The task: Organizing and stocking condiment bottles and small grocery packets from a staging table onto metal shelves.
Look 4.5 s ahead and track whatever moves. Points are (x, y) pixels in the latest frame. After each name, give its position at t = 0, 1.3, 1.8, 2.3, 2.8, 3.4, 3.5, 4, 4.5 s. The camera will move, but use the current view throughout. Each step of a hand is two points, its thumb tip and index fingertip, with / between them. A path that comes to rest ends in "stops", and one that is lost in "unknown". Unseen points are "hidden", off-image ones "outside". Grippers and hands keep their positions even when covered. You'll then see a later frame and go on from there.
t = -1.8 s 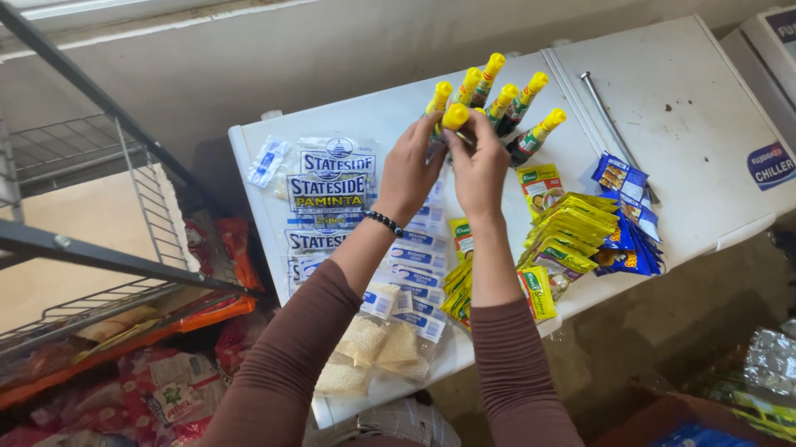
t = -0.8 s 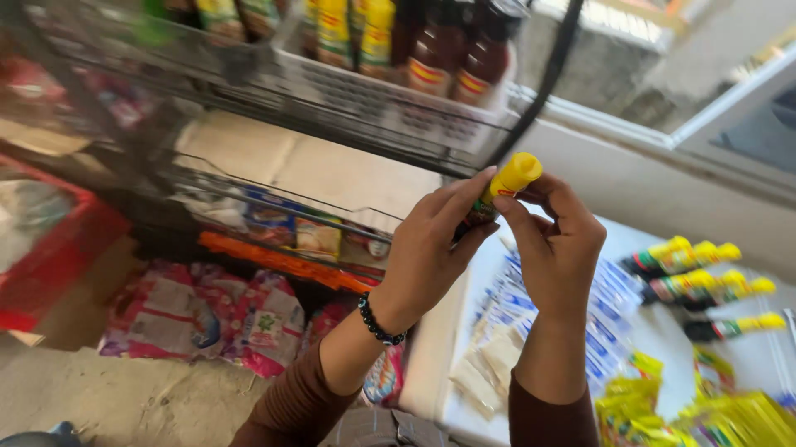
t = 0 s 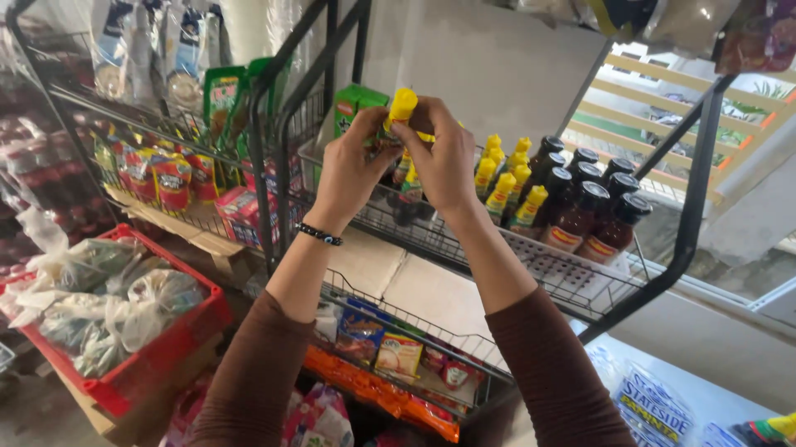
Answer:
yellow-capped seasoning bottle: (392, 125) (388, 151) (389, 167) (381, 168) (372, 174) stops
left hand: (398, 149)/(387, 112) (385, 177)/(375, 159) (387, 179)/(376, 168) (386, 181)/(369, 167) (449, 284)/(449, 265) outside outside outside outside
right hand: (396, 125)/(408, 103) (387, 155)/(396, 123) (394, 168)/(403, 138) (416, 260)/(417, 245) outside outside outside outside outside

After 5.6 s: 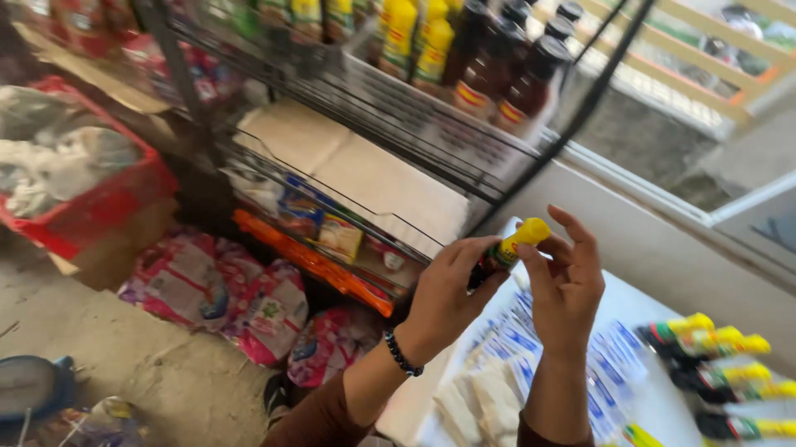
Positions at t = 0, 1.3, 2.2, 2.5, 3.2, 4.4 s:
yellow-capped seasoning bottle: (504, 252) outside outside outside outside (279, 8)
left hand: (502, 276)/(496, 238) outside outside outside (277, 9)/outside outside
right hand: (523, 246)/(549, 215) outside outside outside outside (290, 287)/(296, 281)

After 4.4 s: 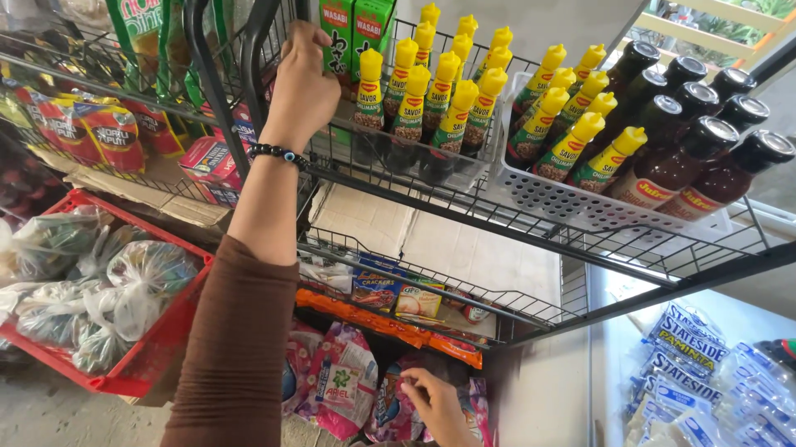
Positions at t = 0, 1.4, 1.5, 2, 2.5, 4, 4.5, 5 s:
right hand: (406, 385)/(407, 376) (456, 414)/(463, 415) (460, 415)/(466, 416) outside/(701, 434) outside unknown

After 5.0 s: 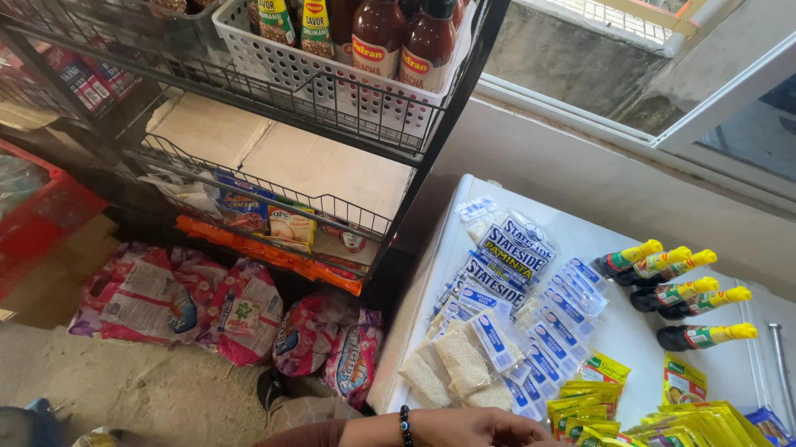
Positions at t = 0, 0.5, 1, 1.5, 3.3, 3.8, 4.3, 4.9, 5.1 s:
Jufran red sauce bottle with black cap: (376, 38) (376, 38) (376, 38) (376, 38) (453, 24) (371, 298) (361, 300) (364, 292) (361, 278)
left hand: outside outside outside (419, 438)/(466, 402) (329, 87)/(288, 91) (320, 184)/(326, 183) (343, 219)/(373, 174) (351, 208)/(378, 179) (353, 210)/(375, 182)
right hand: (634, 384)/(618, 406) (658, 409)/(627, 402) outside (547, 431)/(490, 446) (496, 10)/(506, 18) (385, 308)/(415, 274) (366, 309)/(389, 282) (371, 301)/(395, 277) (370, 289)/(391, 264)

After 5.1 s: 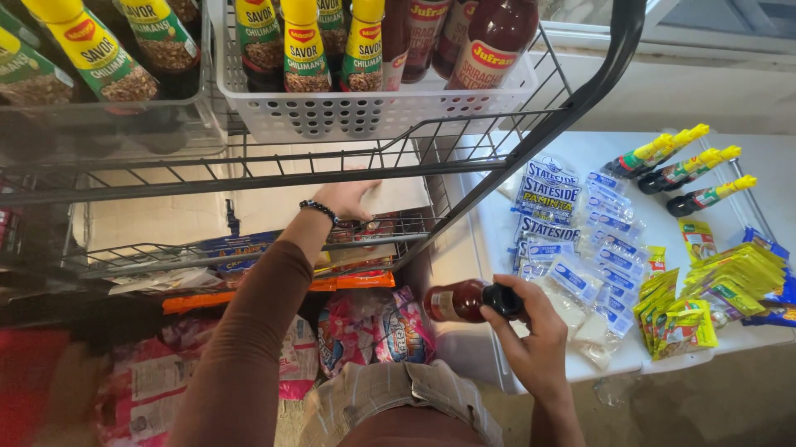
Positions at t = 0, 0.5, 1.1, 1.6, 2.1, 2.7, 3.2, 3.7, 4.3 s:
Jufran red sauce bottle with black cap: (468, 302) (430, 207) (397, 146) hidden hidden hidden hidden (446, 159) hidden
Jufran red sauce bottle with black cap: (494, 45) (494, 45) (494, 45) (494, 45) (494, 45) hidden hidden (507, 33) outside
left hand: (368, 219)/(378, 181) (385, 202)/(379, 162) (413, 163)/(396, 145) (442, 116)/(425, 98) (425, 111)/(408, 89) (415, 196)/(404, 192) unknown
right hand: (487, 310)/(500, 279) (445, 229)/(461, 209) (418, 207)/(430, 186) (402, 229)/(402, 202) (406, 230)/(406, 198) (424, 213)/(416, 193) unknown

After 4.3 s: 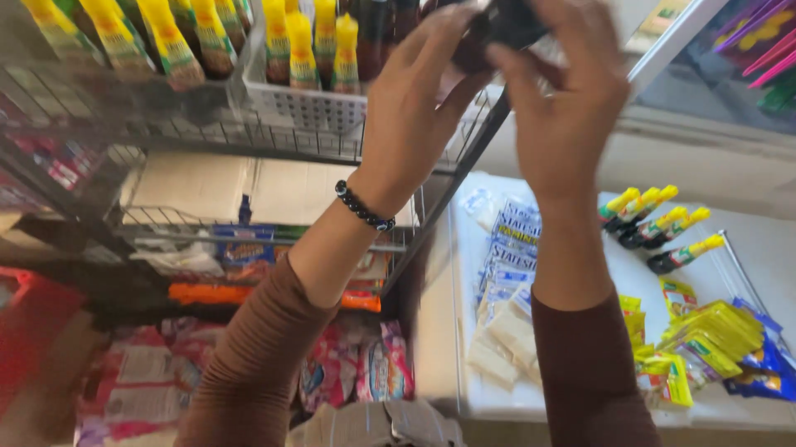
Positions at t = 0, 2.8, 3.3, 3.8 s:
Jufran red sauce bottle with black cap: (488, 37) (388, 186) (367, 156) (367, 156)
left hand: (485, 76)/(466, 15) (391, 179)/(389, 162) (391, 191)/(389, 177) (393, 193)/(391, 181)
right hand: (498, 55)/outside (384, 191)/(385, 175) unknown

